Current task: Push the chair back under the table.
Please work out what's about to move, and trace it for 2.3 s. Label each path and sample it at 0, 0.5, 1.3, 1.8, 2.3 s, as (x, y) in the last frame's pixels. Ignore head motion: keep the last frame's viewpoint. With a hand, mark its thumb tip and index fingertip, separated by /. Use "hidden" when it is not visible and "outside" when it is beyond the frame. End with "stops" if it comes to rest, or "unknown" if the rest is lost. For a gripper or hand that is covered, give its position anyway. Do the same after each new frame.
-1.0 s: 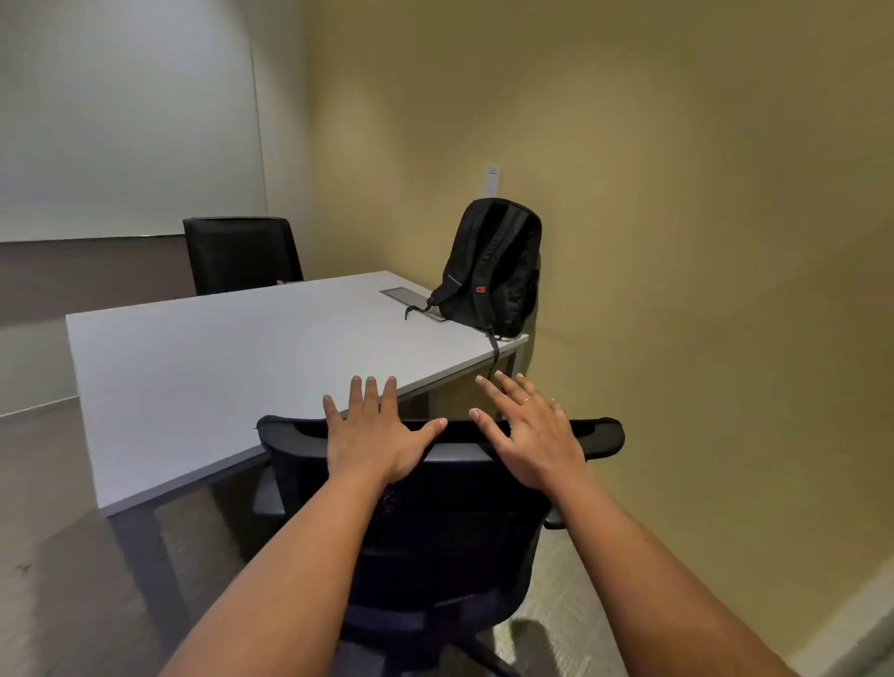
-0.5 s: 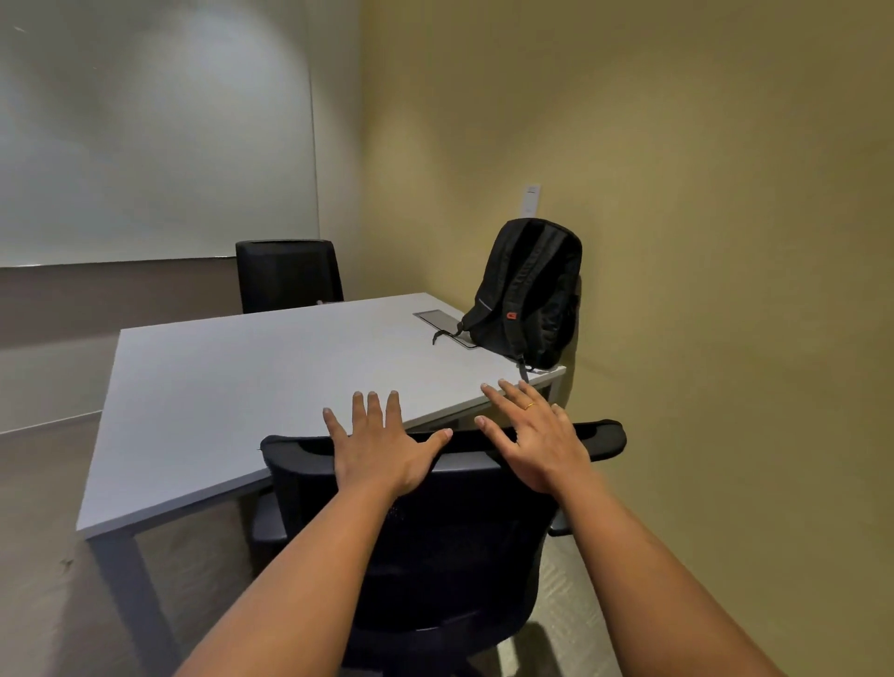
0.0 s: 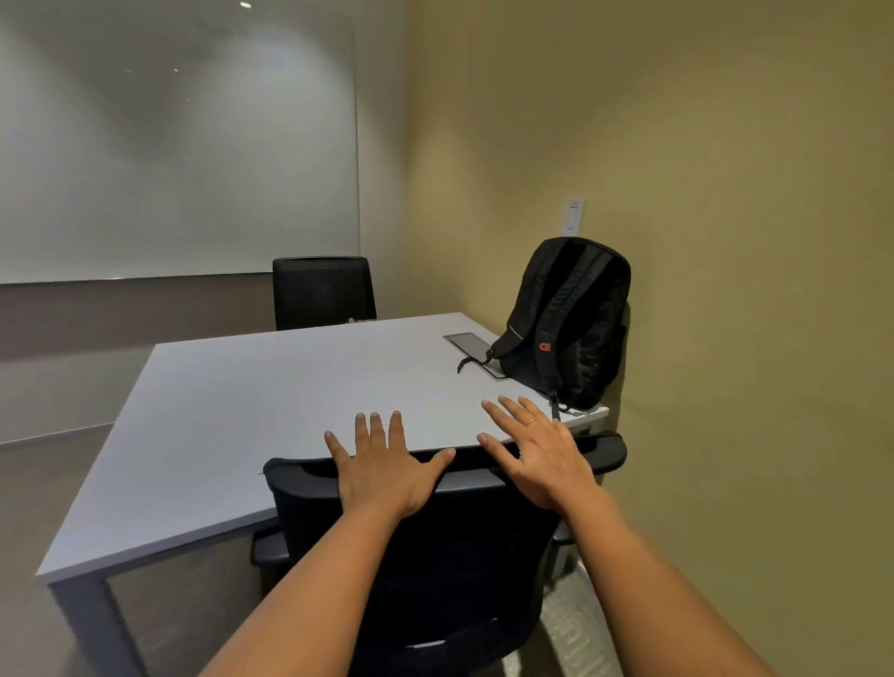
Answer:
black mesh office chair: (440, 556) (482, 479) (475, 436) stops
left hand: (449, 446)/(394, 403) (478, 396)/(420, 371) (461, 365)/(409, 350) (466, 366)/(419, 351) (468, 367)/(422, 352)
right hand: (482, 433)/(484, 395) (501, 385)/(494, 360) (482, 360)/(476, 338) (484, 362)/(482, 341) (485, 362)/(485, 339)

